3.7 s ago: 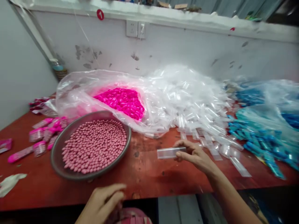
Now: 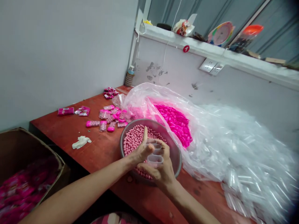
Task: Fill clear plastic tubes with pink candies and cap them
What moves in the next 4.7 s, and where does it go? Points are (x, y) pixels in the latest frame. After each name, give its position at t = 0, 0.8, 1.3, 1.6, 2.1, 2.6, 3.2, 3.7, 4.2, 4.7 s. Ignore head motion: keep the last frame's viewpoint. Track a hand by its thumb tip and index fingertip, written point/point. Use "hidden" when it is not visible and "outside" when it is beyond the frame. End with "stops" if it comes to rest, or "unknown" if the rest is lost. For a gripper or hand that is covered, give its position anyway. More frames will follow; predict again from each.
bunch of clear plastic tubes: (155, 153) (149, 148) (147, 142) (142, 145) (145, 137) (150, 138) (156, 140) hidden hidden hidden
left hand: (152, 145)/(152, 128) (141, 137)/(140, 133) (138, 135)/(138, 130) (136, 133)/(137, 128) (144, 140)/(144, 140) (149, 138)/(150, 139) (151, 141)/(151, 142) (149, 138)/(149, 137) stops
right hand: (140, 165)/(155, 141) (150, 154)/(146, 139) (149, 142)/(146, 142) (139, 152)/(133, 139) (144, 144)/(143, 132) (153, 143)/(151, 131) (159, 152)/(157, 146) (185, 123)/(182, 122) (175, 113)/(174, 114) (171, 115)/(174, 117)

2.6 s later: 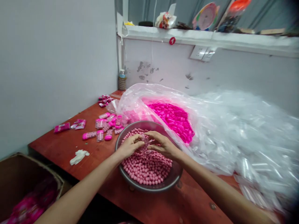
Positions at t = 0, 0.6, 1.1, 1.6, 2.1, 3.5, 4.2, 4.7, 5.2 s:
bunch of clear plastic tubes: (144, 142) (151, 144) hidden hidden hidden hidden hidden hidden hidden
clear plastic tube: hidden hidden (143, 143) (143, 145) (144, 144) (141, 147) (138, 142) (137, 144) (120, 120)
pink tube cap: hidden hidden hidden hidden hidden (144, 146) (142, 140) (140, 142) (122, 115)
left hand: (143, 143)/(145, 143) (146, 145)/(147, 146) (144, 143)/(145, 141) (143, 143)/(145, 140) (143, 143)/(145, 142) (142, 146)/(146, 144) (140, 142)/(144, 135) (139, 142)/(143, 138) (120, 120)/(118, 114)
right hand: (148, 147)/(144, 135) (156, 156)/(153, 150) (182, 118)/(179, 118) (171, 109)/(171, 110) (168, 112)/(171, 113) (146, 149)/(142, 146) (152, 131)/(145, 135) (140, 137)/(140, 134) (156, 143)/(154, 141)

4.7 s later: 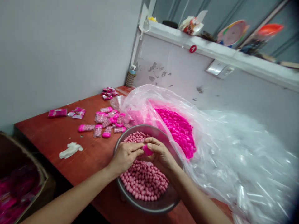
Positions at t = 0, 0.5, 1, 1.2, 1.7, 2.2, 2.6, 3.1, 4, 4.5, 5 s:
clear plastic tube: (143, 151) (127, 120) hidden hidden hidden hidden hidden hidden hidden hidden hidden
clear plastic tube: (150, 161) (150, 161) (142, 166) (140, 164) (151, 155) (146, 164) (146, 154) (153, 155) (148, 156) (152, 152) (149, 160)
pink tube cap: (147, 151) (129, 114) hidden hidden hidden hidden hidden hidden hidden hidden hidden
pink tube cap: hidden hidden hidden hidden hidden hidden hidden hidden hidden (164, 146) (156, 162)
left hand: (145, 149)/(150, 146) (127, 119)/(125, 112) (136, 138)/(136, 131) (135, 142)/(137, 135) (151, 163)/(155, 160) (140, 147)/(141, 141) (146, 156)/(148, 151) (153, 161)/(158, 155) (150, 155)/(152, 151) (152, 154)/(156, 150) (152, 163)/(158, 159)
right hand: (148, 146)/(147, 141) (161, 153)/(158, 149) (143, 171)/(144, 171) (142, 170)/(141, 170) (155, 162)/(151, 150) (149, 168)/(147, 171) (148, 165)/(148, 159) (161, 166)/(155, 158) (178, 120)/(180, 120) (169, 147)/(165, 141) (159, 166)/(155, 164)

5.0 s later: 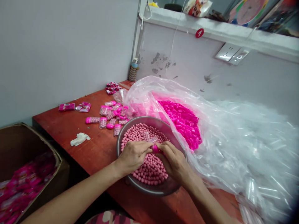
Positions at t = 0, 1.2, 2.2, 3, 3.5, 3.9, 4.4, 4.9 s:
clear plastic tube: (153, 140) hidden (152, 141) (157, 156) (149, 147) (146, 140) (153, 145) (149, 142)
left hand: (152, 150)/(158, 146) (150, 145)/(156, 139) (140, 132)/(143, 128) (148, 157)/(157, 147) (153, 144)/(153, 144) (149, 144)/(151, 140) (152, 145)/(153, 141) (148, 141)/(149, 138)
right hand: (159, 152)/(155, 150) (156, 139)/(153, 138) (154, 142)/(153, 138) (157, 152)/(161, 160) (164, 136)/(162, 144) (168, 142)/(163, 136) (187, 114)/(186, 115) (187, 115)/(186, 114)

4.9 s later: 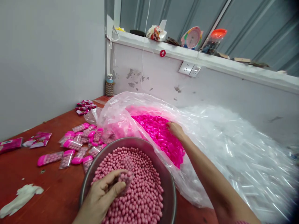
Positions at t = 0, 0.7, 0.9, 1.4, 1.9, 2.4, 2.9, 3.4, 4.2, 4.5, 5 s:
clear plastic tube: (126, 179) (127, 187) (125, 187) (128, 195) (127, 186) (129, 191) (124, 197) (121, 191) (119, 201) (106, 153) hidden
pink tube cap: hidden outside outside outside (134, 215) (133, 196) (120, 209) (119, 200) (113, 214) (97, 158) hidden
left hand: (124, 181)/(127, 172) (123, 189)/(128, 182) (125, 190)/(129, 183) (128, 200)/(136, 190) (127, 192)/(134, 181) (128, 195)/(136, 187) (125, 200)/(131, 196) (123, 194)/(131, 186) (123, 198)/(132, 187) (102, 158)/(104, 144) (95, 171)/(99, 156)
right hand: (166, 127)/(166, 126) (135, 194)/(130, 181) (133, 189)/(130, 181) (135, 206)/(127, 203) (152, 204)/(150, 211) (142, 189)/(139, 180) (133, 202)/(128, 198) (134, 200)/(130, 184) (127, 196)/(123, 188) (128, 166)/(126, 159) (122, 171)/(125, 166)

